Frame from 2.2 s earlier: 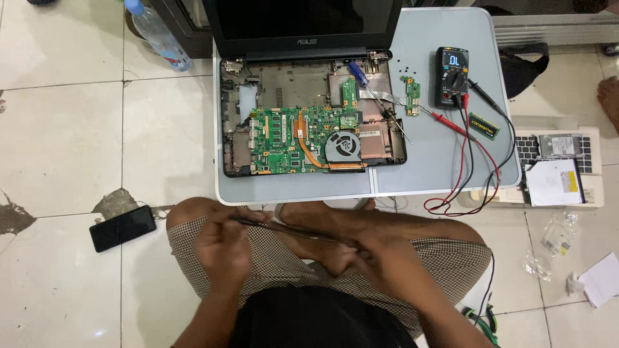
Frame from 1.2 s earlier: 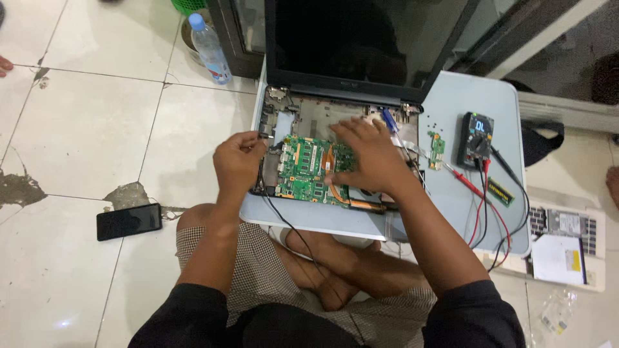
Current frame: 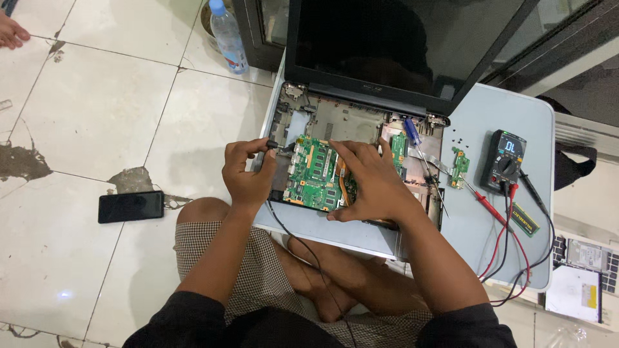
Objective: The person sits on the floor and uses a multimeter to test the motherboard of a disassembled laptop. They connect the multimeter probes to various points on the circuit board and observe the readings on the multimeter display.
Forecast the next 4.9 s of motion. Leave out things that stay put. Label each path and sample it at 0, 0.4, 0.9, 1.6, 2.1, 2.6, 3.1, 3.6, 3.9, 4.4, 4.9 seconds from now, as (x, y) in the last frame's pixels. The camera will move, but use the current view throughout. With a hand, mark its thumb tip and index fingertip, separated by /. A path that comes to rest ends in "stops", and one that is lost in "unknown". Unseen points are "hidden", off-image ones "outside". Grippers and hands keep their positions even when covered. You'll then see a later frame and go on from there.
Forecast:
black charger cable with plug: (270, 145) (271, 145) (278, 152) (271, 166) (269, 180) (269, 182) (270, 185) (272, 187) (273, 191) stops
left hand: (269, 150)/(265, 142) (267, 150)/(265, 142) (274, 158)/(273, 146) (269, 173)/(265, 165) (265, 187)/(262, 176) (268, 188)/(263, 182) (268, 189)/(262, 184) (271, 191)/(265, 187) (269, 189)/(266, 195) (273, 192)/(271, 199) (274, 194)/(274, 201)
right hand: (327, 221)/(330, 141) (326, 220)/(329, 145) (330, 217)/(327, 157) (326, 227)/(336, 153) (318, 222)/(324, 146) (318, 220)/(320, 145) (321, 217)/(325, 140) (321, 217)/(323, 148) (320, 217)/(321, 152) stops

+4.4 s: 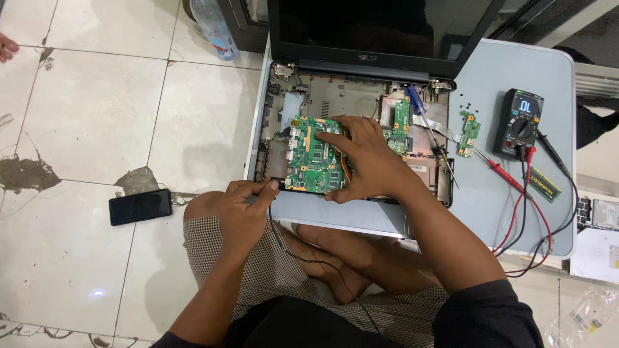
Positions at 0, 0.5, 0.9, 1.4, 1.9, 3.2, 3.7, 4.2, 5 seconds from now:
red multimeter probe: (503, 173) (503, 173) (503, 173) (503, 173) (503, 173) (503, 173) (585, 206) (461, 179) (335, 169)
black multimeter probe: (549, 150) (549, 150) (549, 150) (549, 150) (549, 150) (532, 210) (597, 239) (458, 241) (343, 217)
left hand: (274, 181)/(273, 189) (275, 183)/(276, 190) (267, 182)/(267, 192) (245, 183)/(259, 189) (245, 185)/(257, 195) (244, 182)/(253, 187) (243, 183)/(251, 186) (229, 189)/(242, 193) (341, 232)/(336, 214)
right hand: (328, 203)/(320, 137) (327, 201)/(319, 136) (328, 203)/(325, 131) (368, 153)/(373, 124) (567, 158)/(580, 135) (534, 216)/(529, 198) (592, 242)/(606, 230) (462, 228)/(462, 217) (360, 207)/(349, 192)

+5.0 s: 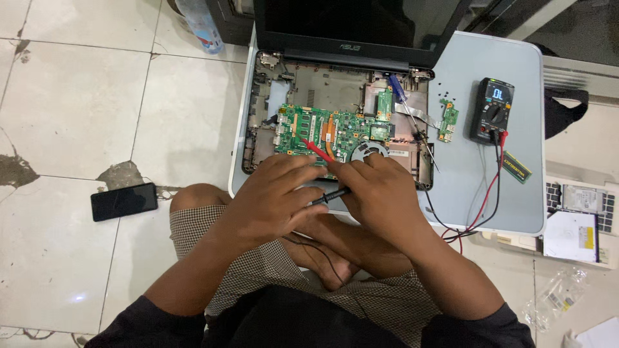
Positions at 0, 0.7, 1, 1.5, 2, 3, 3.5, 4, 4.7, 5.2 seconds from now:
red multimeter probe: (320, 153) (322, 176) (322, 188) (349, 217) (389, 306) (362, 228) (393, 229) (365, 192) (488, 141) (513, 138)
black multimeter probe: (329, 196) (345, 173) (357, 160) (325, 172) (262, 152) (276, 173) (228, 126) (230, 142) (242, 159) (247, 158)
left hand: (326, 210)/(321, 192) (337, 166)/(333, 179) (331, 159)/(333, 181) (296, 173)/(300, 184) (255, 123)/(237, 123) (276, 170)/(281, 155) (248, 133)/(246, 138) (244, 137)/(248, 130) (252, 154)/(251, 148) (256, 160)/(249, 149)
right hand: (344, 188)/(334, 173) (350, 169)/(364, 140) (342, 199)/(347, 165) (352, 193)/(352, 194) (375, 306)/(379, 297) (339, 230)/(332, 206) (364, 218)/(363, 205) (347, 193)/(339, 190) (469, 121)/(474, 111) (497, 133)/(513, 117)

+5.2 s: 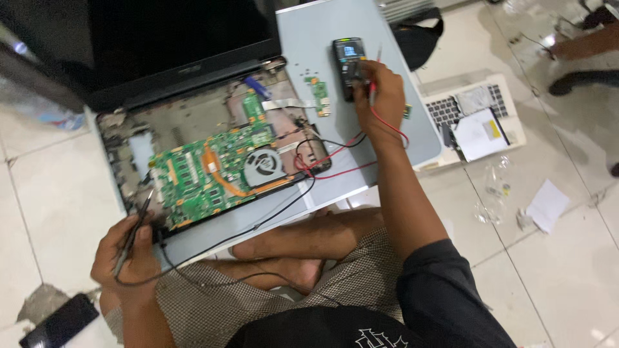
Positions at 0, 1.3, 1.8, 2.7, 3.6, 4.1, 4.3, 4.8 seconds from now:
red multimeter probe: (373, 85) (370, 77) (368, 81) (389, 98) (228, 214) (224, 222) (225, 219) (226, 213)
black multimeter probe: (133, 230) (126, 236) (127, 233) (128, 240) (123, 261) (118, 261) stops
black digital multimeter: (351, 68) (349, 69) (345, 71) (341, 80) stops
left hand: (144, 227)/(133, 219) (135, 226)/(123, 221) (135, 228)/(124, 222) (140, 227)/(136, 221) (138, 239)/(145, 236) (131, 236)/(143, 235) (131, 233)/(144, 234) (131, 231)/(143, 237)
right hand: (357, 87)/(361, 68) (363, 78)/(357, 64) (364, 80)/(354, 66) (380, 75)/(389, 50) (203, 214)/(198, 210) (198, 221)/(192, 218) (200, 223)/(193, 215) (203, 222)/(204, 207)

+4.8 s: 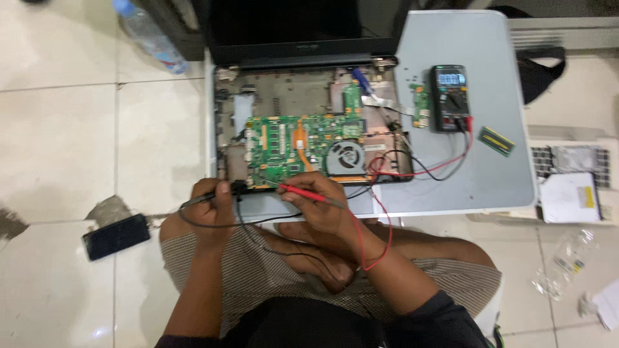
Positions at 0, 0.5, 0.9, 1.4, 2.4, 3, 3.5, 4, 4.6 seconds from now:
right hand: (284, 194)/(288, 181) (283, 192)/(284, 183) (279, 192)/(278, 187) stops

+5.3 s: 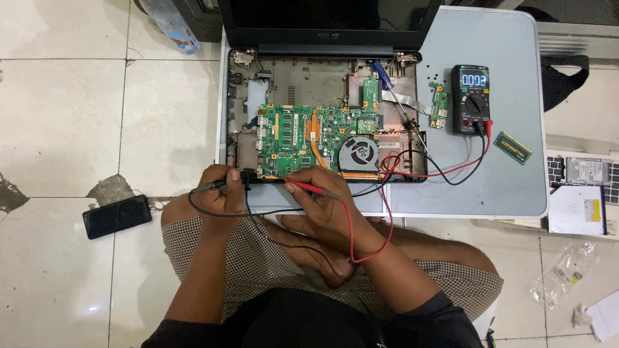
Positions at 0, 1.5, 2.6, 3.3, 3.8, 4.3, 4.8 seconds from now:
red multimeter probe: (309, 188) (310, 190) (316, 189) (311, 190) (344, 159) (408, 93) (321, 127)
right hand: (291, 185)/(290, 176) (290, 185)/(290, 178) (294, 184)/(295, 177) (290, 186)/(289, 179) (321, 151)/(323, 141) (401, 82)/(385, 88) (302, 140)/(291, 133)

